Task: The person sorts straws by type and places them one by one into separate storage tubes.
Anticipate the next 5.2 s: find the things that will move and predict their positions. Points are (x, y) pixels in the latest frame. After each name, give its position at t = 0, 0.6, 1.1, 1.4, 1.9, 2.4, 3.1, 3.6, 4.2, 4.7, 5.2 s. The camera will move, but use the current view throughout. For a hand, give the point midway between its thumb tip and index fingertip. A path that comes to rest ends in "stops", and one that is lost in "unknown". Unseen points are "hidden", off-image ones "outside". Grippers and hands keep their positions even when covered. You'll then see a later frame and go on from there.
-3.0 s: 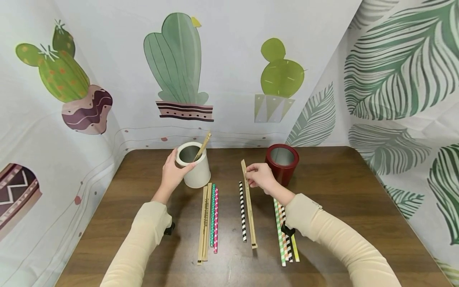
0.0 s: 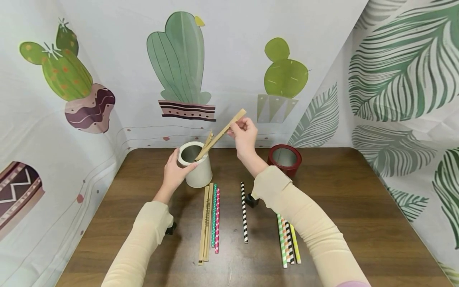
brown paper-wrapped straw: (216, 140) (209, 145) (206, 150) (204, 151) stops
brown paper-wrapped straw: (209, 222) (209, 222) (209, 222) (209, 222) (209, 222) (209, 222) (209, 222) (209, 222) (209, 222) (219, 224) (224, 225)
brown paper-wrapped straw: (204, 226) (204, 226) (204, 226) (204, 226) (204, 226) (204, 226) (204, 226) (204, 226) (204, 226) (214, 228) (219, 230)
teal polka-dot straw: (214, 216) (214, 216) (214, 216) (214, 216) (214, 216) (214, 216) (214, 216) (214, 216) (214, 216) (223, 218) (229, 220)
pink patterned straw: (217, 221) (217, 221) (217, 221) (217, 221) (217, 221) (217, 221) (217, 221) (217, 221) (217, 221) (229, 222) (236, 221)
right hand: (234, 123) (224, 132) (217, 140) (213, 144) (208, 149) (210, 158) (207, 182) (203, 200) (206, 215) (214, 218) (219, 212)

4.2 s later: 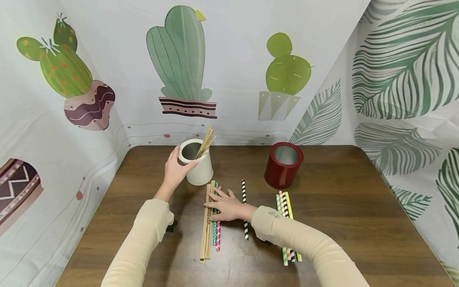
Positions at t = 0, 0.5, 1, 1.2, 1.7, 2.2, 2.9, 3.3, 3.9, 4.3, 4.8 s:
brown paper-wrapped straw: (210, 220) (220, 222) (224, 223) (224, 223) (224, 223) (220, 228) (224, 227) (225, 227) (223, 217) (219, 193) (222, 164)
brown paper-wrapped straw: (205, 224) (214, 226) (219, 228) (219, 227) (219, 227) (216, 229) stops
teal polka-dot straw: (215, 214) (224, 216) (230, 218) (232, 217) stops
pink patterned straw: (219, 221) (230, 219) (237, 219) (239, 218) stops
right hand: (207, 213) (215, 216) (219, 210) (220, 201) (220, 195) (214, 199) (215, 200) (215, 201) (217, 188) (221, 167) (230, 140)

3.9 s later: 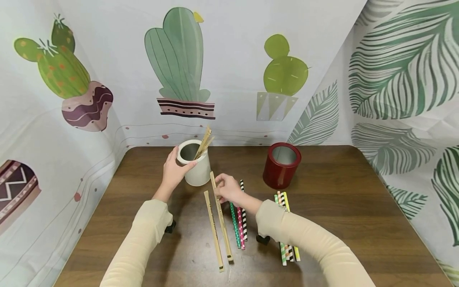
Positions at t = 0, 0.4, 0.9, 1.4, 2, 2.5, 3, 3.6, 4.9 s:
brown paper-wrapped straw: (222, 218) (218, 193) (221, 164) (225, 137) (223, 128) (216, 135) (210, 142) (204, 147) (201, 150)
right hand: (215, 188) (219, 168) (228, 140) (238, 117) (240, 113) (233, 122) (225, 128) (214, 137) (210, 158)

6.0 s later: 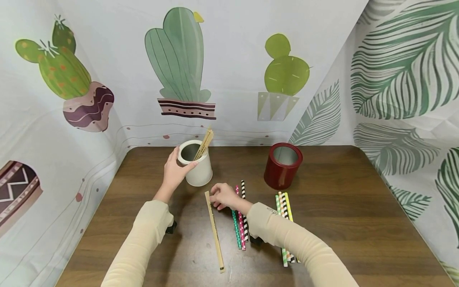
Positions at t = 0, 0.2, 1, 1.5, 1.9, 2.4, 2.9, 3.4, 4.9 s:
brown paper-wrapped straw: (214, 231) (215, 231) (216, 230) (218, 229) (220, 228) (221, 218) (218, 204) (217, 175) (214, 133)
right hand: (210, 197) (209, 201) (209, 204) (209, 204) (209, 202) (211, 192) (211, 176) (220, 149) (226, 122)

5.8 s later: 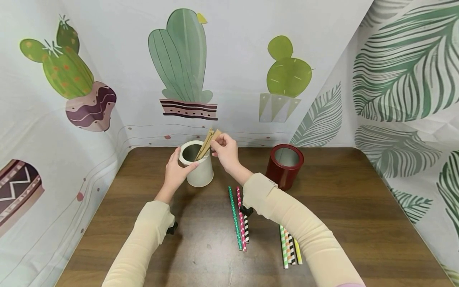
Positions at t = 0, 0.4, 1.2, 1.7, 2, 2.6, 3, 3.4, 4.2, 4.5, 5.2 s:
left hand: (188, 155) (188, 154) (188, 154) (189, 154) (188, 154) (188, 154) (185, 155) (177, 164) (201, 188) (211, 194) (227, 196)
right hand: (212, 142) (209, 146) (209, 157) (220, 166) (228, 168) (254, 163) (281, 155) (299, 156) (301, 156) (298, 156) (297, 158)

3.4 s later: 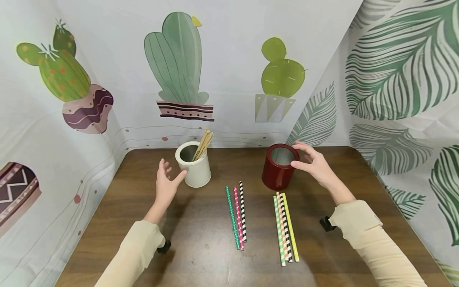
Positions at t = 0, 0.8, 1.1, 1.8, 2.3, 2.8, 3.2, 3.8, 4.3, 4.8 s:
teal polka-dot straw: (232, 218) (232, 218) (232, 218) (232, 218) (232, 218) (233, 217) (232, 214) (229, 211) (235, 195) (243, 164)
left hand: (174, 164) (199, 189) (209, 195) (224, 196) (228, 195) (230, 196) (231, 197) (229, 191) (233, 174) (238, 146)

